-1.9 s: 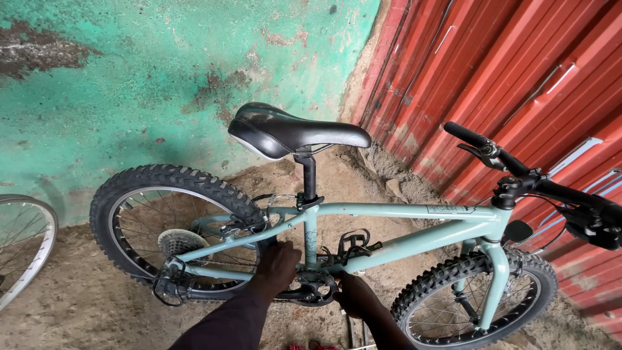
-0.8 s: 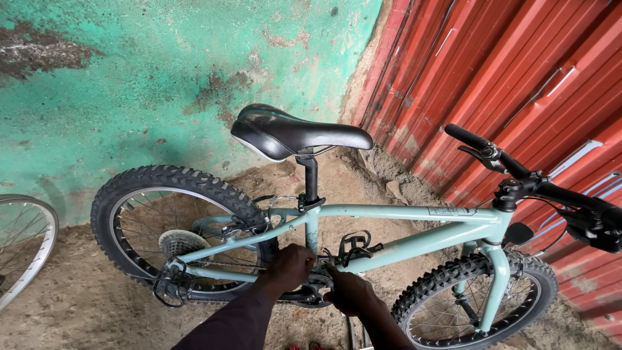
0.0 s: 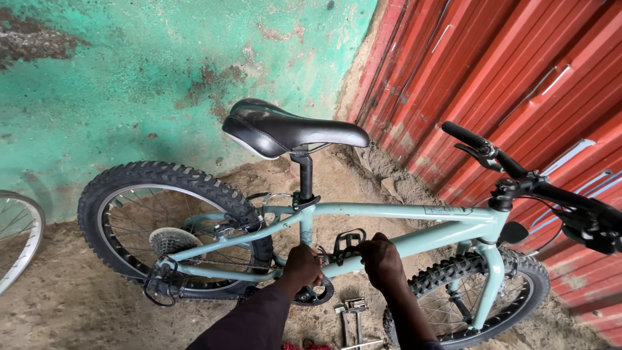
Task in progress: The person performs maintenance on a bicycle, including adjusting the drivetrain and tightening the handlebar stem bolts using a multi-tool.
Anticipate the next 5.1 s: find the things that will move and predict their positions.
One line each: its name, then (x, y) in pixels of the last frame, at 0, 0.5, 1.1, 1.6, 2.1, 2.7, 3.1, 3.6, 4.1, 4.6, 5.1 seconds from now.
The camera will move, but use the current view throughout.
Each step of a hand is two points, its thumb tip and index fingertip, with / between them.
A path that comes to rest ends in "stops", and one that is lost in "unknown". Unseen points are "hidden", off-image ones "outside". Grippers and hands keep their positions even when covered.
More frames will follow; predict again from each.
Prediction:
left hand: (316, 261)/(315, 258) (325, 264)/(314, 272) (320, 273)/(319, 273) (351, 253)/(356, 224) (356, 256)/(351, 224) (347, 240)/(346, 231) (342, 235)/(344, 235) (351, 234)/(340, 244) (346, 266)/(354, 243) (343, 267)/(341, 258) (343, 265)/(344, 256)
right hand: (361, 246)/(353, 253) (363, 255)/(357, 258) (364, 253)/(352, 253) (359, 253)/(356, 256) (384, 264)/(386, 263) (350, 240)/(344, 263) (350, 244)/(348, 267) (378, 247)/(378, 259) (372, 259)/(368, 250) (365, 259)/(367, 253) (366, 261)/(364, 256)

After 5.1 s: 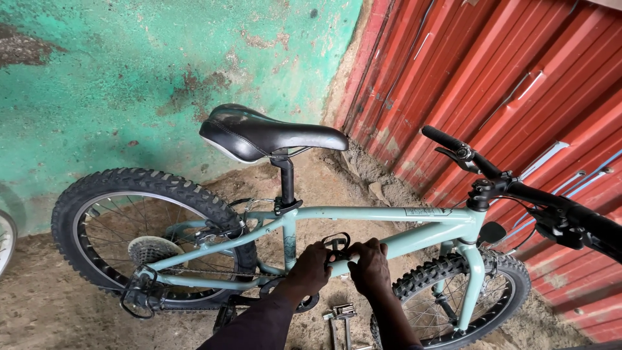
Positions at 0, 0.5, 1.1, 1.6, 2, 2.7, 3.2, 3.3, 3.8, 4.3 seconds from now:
left hand: (330, 269)/(330, 260) (329, 270)/(329, 263) (311, 268)/(320, 257) (310, 255)/(316, 248) (310, 262)/(295, 273) (312, 272)/(290, 258) (309, 269)/(292, 258) (311, 269)/(288, 259) (311, 264)/(301, 275) (305, 270)/(307, 269)
right hand: (352, 265)/(350, 259) (352, 267)/(345, 264) (347, 265)/(341, 254) (354, 251)/(358, 258) (366, 271)/(371, 271) (328, 284)/(333, 292) (321, 290)/(326, 286) (324, 285)/(331, 286) (338, 263)/(342, 271) (341, 262)/(344, 266)

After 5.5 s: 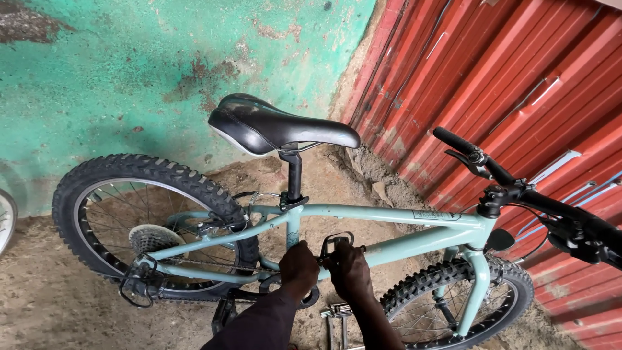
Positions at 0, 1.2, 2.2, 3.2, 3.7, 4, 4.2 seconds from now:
left hand: (310, 257)/(306, 254) (325, 241)/(322, 251) (345, 231)/(345, 242) (344, 230)/(326, 253) (342, 229)/(339, 254) (341, 231)/(333, 253) (322, 246)/(332, 247)
right hand: (328, 257)/(332, 261) (331, 257)/(329, 263) (339, 257)/(360, 241) (345, 266)/(352, 252) (323, 267)/(327, 251) (335, 254)/(328, 257) (331, 252)/(328, 254)

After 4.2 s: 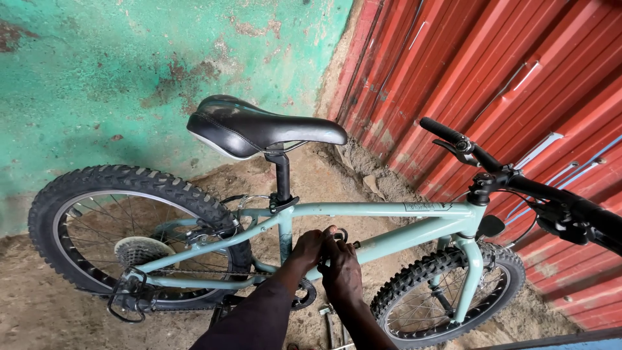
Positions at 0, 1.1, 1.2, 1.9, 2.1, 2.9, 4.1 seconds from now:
left hand: (313, 246)/(323, 246) (332, 231)/(336, 243) (327, 229)/(334, 241) (338, 232)/(344, 233) (338, 233)/(345, 232) (347, 233)/(340, 235) (343, 230)/(339, 245)
right hand: (322, 252)/(320, 253) (333, 264)/(332, 248) (353, 243)/(332, 254) (335, 242)/(332, 254) (339, 243)/(330, 249) (329, 246)/(317, 243) (327, 243)/(316, 250)

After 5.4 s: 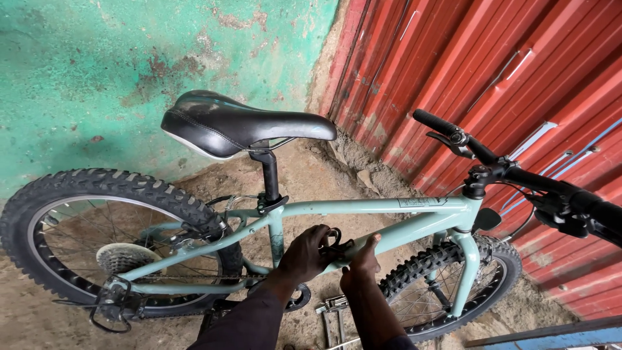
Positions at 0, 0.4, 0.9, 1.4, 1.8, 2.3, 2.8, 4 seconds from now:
left hand: (334, 253)/(331, 235) (342, 242)/(330, 232) (315, 202)/(338, 221) (332, 266)/(322, 244) (334, 261)/(322, 245) (335, 251)/(329, 232) (319, 233)/(324, 243) (329, 225)/(337, 227)
right hand: (382, 239)/(360, 256) (369, 234)/(350, 246) (363, 237)/(351, 245) (365, 239)/(351, 249) (362, 239)/(350, 247) (360, 239)/(349, 245) (352, 240)/(361, 239) (328, 254)/(330, 250)

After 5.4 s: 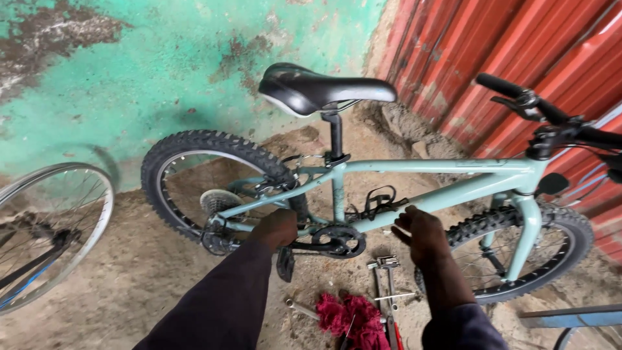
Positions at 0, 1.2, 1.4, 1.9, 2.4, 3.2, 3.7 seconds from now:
red cloth rag: (351, 319) (351, 319) (351, 319) (351, 319) (351, 319) (400, 298) (393, 287)
left hand: (291, 230)/(284, 236) (314, 235)/(306, 226) (308, 244)/(302, 226) (315, 212)/(310, 210) (378, 278)/(372, 267) (402, 276)/(400, 292) (385, 271)/(379, 268)
right hand: (412, 208)/(404, 208) (376, 221)/(381, 212) (370, 231)/(379, 215) (380, 224)/(386, 208) (395, 316)/(395, 298) (404, 282)/(406, 289) (394, 269)/(386, 267)

